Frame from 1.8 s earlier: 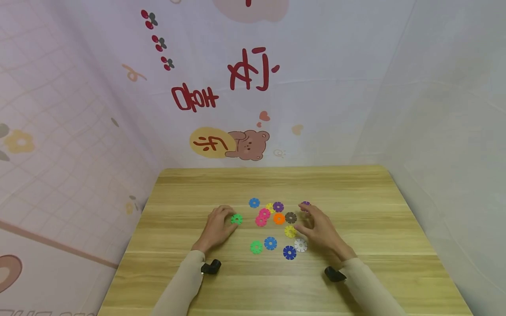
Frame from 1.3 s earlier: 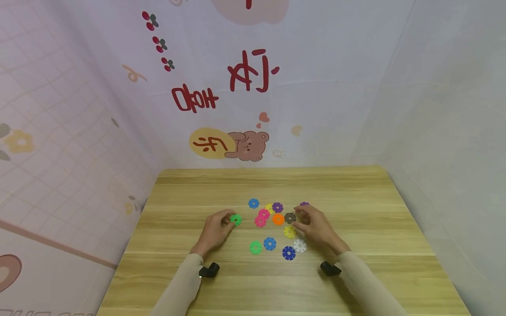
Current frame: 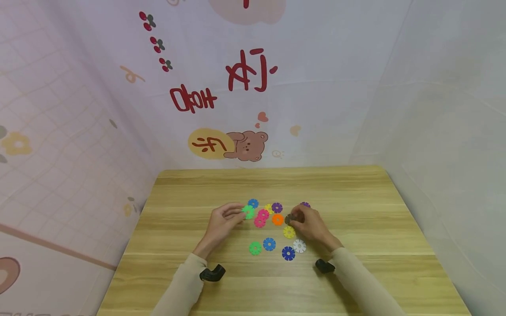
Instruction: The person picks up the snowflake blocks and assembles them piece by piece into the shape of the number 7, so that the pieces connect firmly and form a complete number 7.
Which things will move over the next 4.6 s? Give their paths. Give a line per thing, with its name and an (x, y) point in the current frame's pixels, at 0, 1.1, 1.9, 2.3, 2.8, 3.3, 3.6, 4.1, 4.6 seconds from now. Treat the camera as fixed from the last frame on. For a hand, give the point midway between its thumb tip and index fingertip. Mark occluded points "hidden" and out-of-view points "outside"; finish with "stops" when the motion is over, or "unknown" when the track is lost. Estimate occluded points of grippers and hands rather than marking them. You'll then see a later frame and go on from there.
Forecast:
green snowflake block: (248, 212) (259, 211) (261, 211) (262, 211) (262, 214) (255, 207) (251, 205) stops
brown snowflake block: (289, 219) (271, 211) (270, 210) (270, 210) (270, 213) (265, 207) (261, 204) stops
left hand: (244, 212) (256, 210) (257, 210) (258, 212) (258, 215) (251, 207) (246, 205) stops
right hand: (292, 221) (277, 214) (276, 214) (277, 216) (275, 218) (277, 212) (287, 226) (288, 234) (289, 234)

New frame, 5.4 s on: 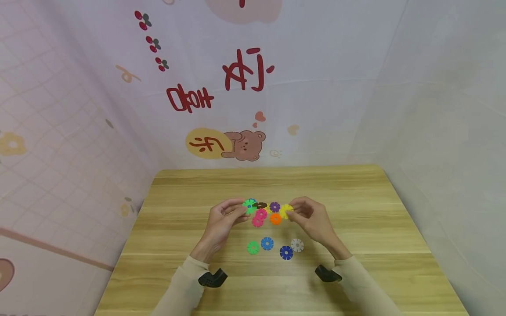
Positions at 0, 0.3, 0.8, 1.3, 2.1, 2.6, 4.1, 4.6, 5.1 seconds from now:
yellow snowflake block: (286, 212) (283, 209) (278, 207) (278, 206) (278, 209) (278, 210) (274, 209) (267, 200) (268, 200)
right hand: (289, 212) (285, 208) (281, 206) (280, 207) (280, 210) (280, 212) (277, 211) (279, 216) (275, 222)

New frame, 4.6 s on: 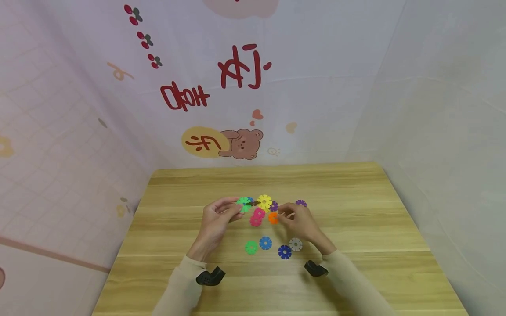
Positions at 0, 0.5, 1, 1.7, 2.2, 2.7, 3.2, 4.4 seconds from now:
green snowflake block: (244, 205) (245, 204) (245, 205) (247, 206) (249, 207) (249, 205) (251, 206) (256, 209)
brown snowflake block: (254, 203) (254, 203) (254, 204) (256, 205) (258, 206) (260, 205) (261, 206) (265, 209)
yellow snowflake block: (264, 202) (265, 202) (265, 204) (267, 204) (269, 204) (271, 203) (272, 204) (276, 208)
orange snowflake block: (273, 218) (273, 218) (274, 219) (286, 203) (285, 200) (283, 200) (284, 201) (289, 206)
left hand: (240, 204) (240, 204) (240, 205) (242, 205) (244, 206) (245, 205) (247, 207) (252, 210)
right hand: (277, 216) (273, 222) (274, 222) (288, 205) (288, 204) (285, 204) (287, 205) (291, 209)

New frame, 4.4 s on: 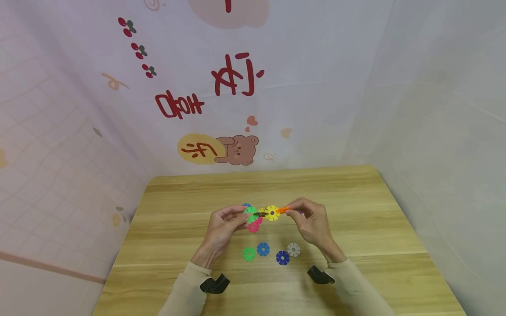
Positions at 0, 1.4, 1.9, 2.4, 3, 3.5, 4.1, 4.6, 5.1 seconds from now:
green snowflake block: (251, 214) (244, 211) stops
brown snowflake block: (261, 214) (254, 209) stops
yellow snowflake block: (272, 212) (264, 209) stops
orange snowflake block: (283, 211) (274, 206) (272, 206) (272, 206) stops
purple snowflake block: (298, 210) (298, 210) (298, 210) (298, 210) (299, 212) (297, 203) (291, 202) (287, 204) (285, 207)
left hand: (248, 215) (239, 210) stops
right hand: (286, 213) (286, 209) (300, 209) (297, 211) (299, 212) (299, 204) (293, 201) (291, 204) (290, 206)

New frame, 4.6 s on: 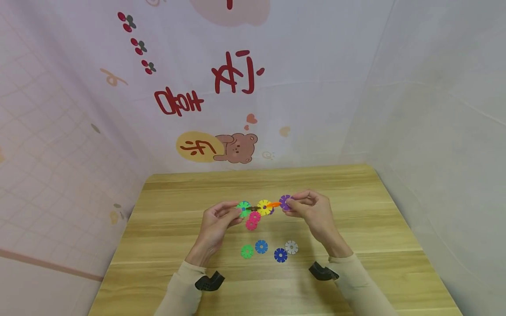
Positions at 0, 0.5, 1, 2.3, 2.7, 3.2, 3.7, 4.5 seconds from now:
brown snowflake block: (253, 209) (253, 210) (254, 211) (256, 211) (255, 209) (252, 210) (246, 216) (244, 218)
yellow snowflake block: (264, 207) (264, 208) (266, 209) (267, 210) (265, 209) (262, 209) (254, 214) hidden
orange snowflake block: (274, 205) (274, 207) (276, 208) (278, 210) (275, 208) (273, 208) (263, 213) (266, 213)
purple snowflake block: (286, 203) (284, 205) (285, 206) (287, 209) (285, 209) (282, 207) (275, 211) (276, 211)
left hand: (239, 209) (240, 210) (241, 211) (244, 210) (242, 208) (243, 201) (264, 216) (265, 218)
right hand: (290, 203) (288, 205) (289, 206) (292, 210) (290, 209) (287, 208) (280, 211) (278, 211)

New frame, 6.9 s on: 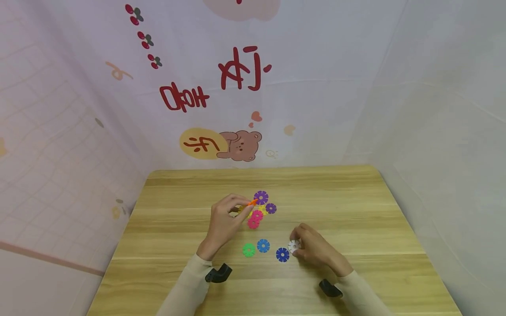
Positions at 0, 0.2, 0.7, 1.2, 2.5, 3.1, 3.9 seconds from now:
green snowflake block: hidden hidden hidden hidden (257, 253) (261, 259) (264, 262)
brown snowflake block: (236, 210) (236, 210) hidden hidden (260, 242) (262, 249) (265, 251)
yellow snowflake block: (244, 210) (244, 210) (247, 211) (249, 213) (262, 228) (263, 235) (265, 238)
orange snowflake block: (252, 202) (252, 202) (256, 204) (258, 205) (263, 217) (263, 224) (265, 227)
purple snowflake block: (261, 197) (260, 198) (264, 198) (266, 197) (265, 206) (264, 212) (266, 215)
white snowflake block: (293, 247) (295, 245) (292, 215) (283, 206) (279, 207) (276, 213) (277, 214)
left hand: (252, 208) (252, 208) (255, 210) (259, 211) (263, 208) (262, 210) (264, 214)
right hand: (293, 250) (295, 246) (292, 218) (285, 211) (280, 212) (277, 217) (279, 219)

